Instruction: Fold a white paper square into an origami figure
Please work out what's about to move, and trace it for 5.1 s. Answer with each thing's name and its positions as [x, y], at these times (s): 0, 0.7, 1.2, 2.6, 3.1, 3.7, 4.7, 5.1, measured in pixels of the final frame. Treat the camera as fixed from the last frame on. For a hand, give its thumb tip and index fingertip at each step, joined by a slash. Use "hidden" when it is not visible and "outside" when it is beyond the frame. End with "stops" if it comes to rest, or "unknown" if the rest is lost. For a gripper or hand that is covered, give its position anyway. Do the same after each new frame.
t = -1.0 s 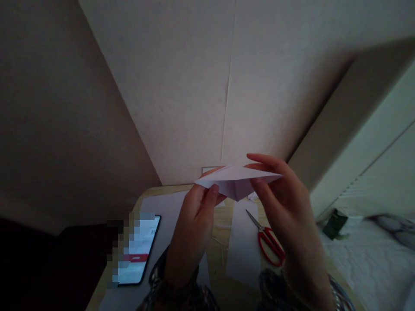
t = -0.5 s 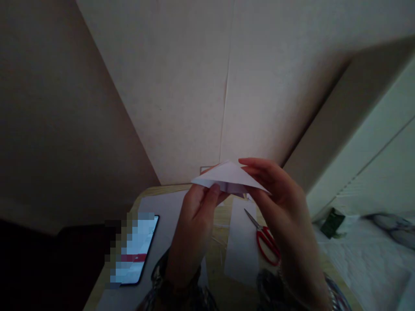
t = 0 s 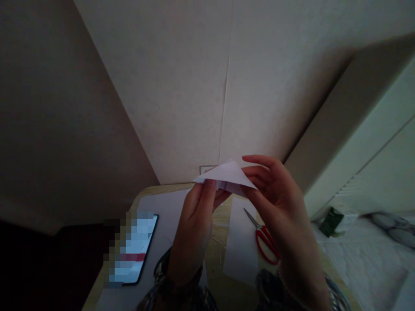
white origami paper square: [229, 177] [226, 177] [229, 188] [226, 212] [226, 213] [224, 208] [241, 203] [236, 201]
left hand: [220, 172]/[227, 180] [223, 173]/[232, 178] [225, 177]/[230, 179] [237, 199]/[231, 178] [234, 198]/[226, 179] [220, 203]/[227, 187] [236, 193]/[226, 174] [242, 204]/[228, 178]
right hand: [234, 183]/[245, 160] [231, 189]/[239, 165] [247, 176]/[242, 169] [240, 195]/[241, 196] [243, 191]/[245, 197] [231, 192]/[236, 201] [251, 176]/[258, 200] [248, 176]/[257, 200]

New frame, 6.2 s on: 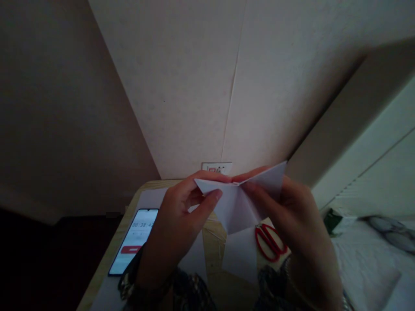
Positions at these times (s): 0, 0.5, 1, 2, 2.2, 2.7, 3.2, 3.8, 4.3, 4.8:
white origami paper square: [240, 199] [244, 191] [244, 190] [245, 195] [241, 195] [244, 192] [243, 198] [237, 209] [231, 217] [230, 215]
left hand: [226, 187]/[233, 183] [231, 196]/[226, 186] [225, 187]/[214, 185] [222, 181]/[226, 171] [223, 183]/[227, 170] [222, 181]/[221, 169] [236, 190]/[236, 182] [226, 195]/[235, 199] [222, 201]/[232, 206] [200, 192]/[206, 197]
right hand: [243, 183]/[235, 187] [255, 176]/[260, 164] [258, 170]/[256, 171] [250, 188]/[239, 177] [247, 197]/[234, 181] [286, 188]/[259, 174] [245, 186]/[255, 192] [238, 197]/[248, 208] [233, 203]/[241, 214] [261, 195]/[269, 189]

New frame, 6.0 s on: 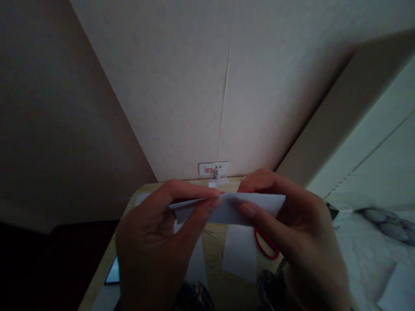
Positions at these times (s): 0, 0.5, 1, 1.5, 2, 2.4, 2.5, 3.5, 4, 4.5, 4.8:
white origami paper square: [228, 208] [229, 212] [241, 227] [234, 197] [228, 196] [228, 190] [224, 193] [230, 203] [236, 203] [235, 209] [241, 203]
left hand: [212, 192]/[221, 198] [224, 203]/[226, 212] [195, 212]/[195, 225] [242, 238]/[208, 151] [227, 224]/[204, 171] [225, 210]/[197, 164] [223, 203]/[198, 162] [202, 204]/[221, 191] [221, 205]/[228, 206] [230, 228]/[240, 200] [226, 208]/[236, 194]
right hand: [228, 198]/[238, 202] [227, 204]/[235, 206] [248, 201]/[260, 205] [245, 176]/[256, 190] [230, 204]/[248, 147] [231, 204]/[231, 173] [229, 207]/[228, 175] [243, 189]/[240, 192] [240, 188]/[238, 191] [249, 191]/[238, 192] [251, 195]/[238, 192]

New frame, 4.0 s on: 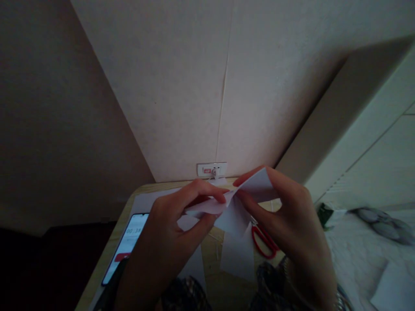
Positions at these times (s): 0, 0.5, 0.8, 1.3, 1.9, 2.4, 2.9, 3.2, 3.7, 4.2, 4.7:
white origami paper square: [233, 204] [232, 210] [238, 204] [244, 213] [254, 217] [253, 218] [245, 218] [243, 219] [244, 221] [246, 225] [243, 215]
left hand: [219, 206]/[226, 207] [228, 228]/[238, 201] [224, 209]/[234, 195] [227, 208]/[227, 189] [216, 202]/[235, 200] [214, 206]/[232, 204] [218, 201]/[233, 205] [230, 198]/[239, 204] [222, 196]/[235, 205] [232, 202]/[249, 204] [236, 198]/[241, 192]
right hand: [238, 189]/[236, 192] [246, 192]/[236, 193] [248, 196]/[236, 193] [241, 192]/[232, 186] [247, 194]/[238, 191] [250, 195]/[239, 194] [238, 196]/[229, 191] [233, 198]/[227, 195] [236, 202]/[227, 200] [239, 205]/[230, 203] [239, 195]/[227, 190]

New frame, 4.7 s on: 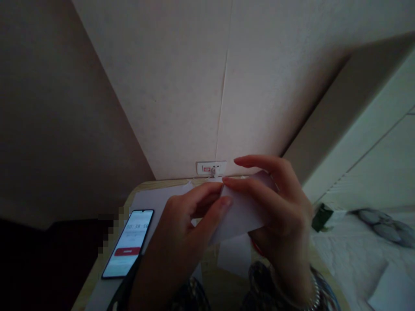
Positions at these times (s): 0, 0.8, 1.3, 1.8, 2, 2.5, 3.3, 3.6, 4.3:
white origami paper square: [239, 213] [235, 193] [231, 201] [234, 203] [233, 202] [232, 202] [227, 212] [222, 193] [220, 188]
left hand: [232, 196]/[237, 190] [221, 191]/[236, 187] [209, 191]/[224, 186] [218, 201]/[233, 191] [221, 204]/[238, 192] [216, 197]/[239, 189] [219, 202]/[233, 206] [203, 181]/[211, 184] [202, 178]/[204, 177]
right hand: [235, 193]/[222, 188] [237, 188]/[222, 171] [232, 187]/[229, 179] [234, 186]/[234, 192] [238, 185]/[240, 190] [242, 185]/[246, 190] [223, 193]/[228, 207] [240, 188]/[234, 177] [253, 190]/[226, 170]

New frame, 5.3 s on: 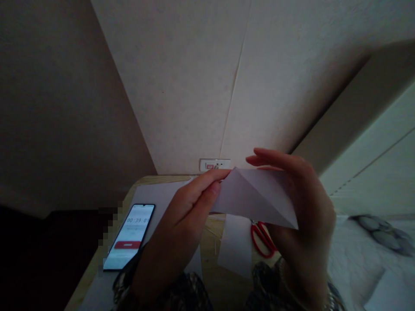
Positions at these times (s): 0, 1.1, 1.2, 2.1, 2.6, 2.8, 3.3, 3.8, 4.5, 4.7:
white origami paper square: [252, 194] [225, 189] [225, 187] [237, 200] [229, 182] [223, 175] [224, 170] [235, 172] [243, 179] [251, 183]
left hand: [221, 177]/[240, 174] [216, 167]/[227, 158] [216, 167]/[227, 158] [234, 182]/[236, 178] [217, 164]/[214, 172] [211, 160]/[210, 166] [209, 160]/[205, 168] [215, 163]/[210, 172] [216, 174]/[219, 182] [223, 179]/[225, 191]
right hand: [250, 194]/[254, 152] [237, 194]/[222, 179] [237, 197]/[222, 179] [248, 192]/[238, 165] [247, 186]/[256, 163] [249, 185]/[260, 177] [239, 185]/[242, 181] [240, 184]/[244, 162] [238, 187]/[243, 198] [238, 190]/[247, 205]

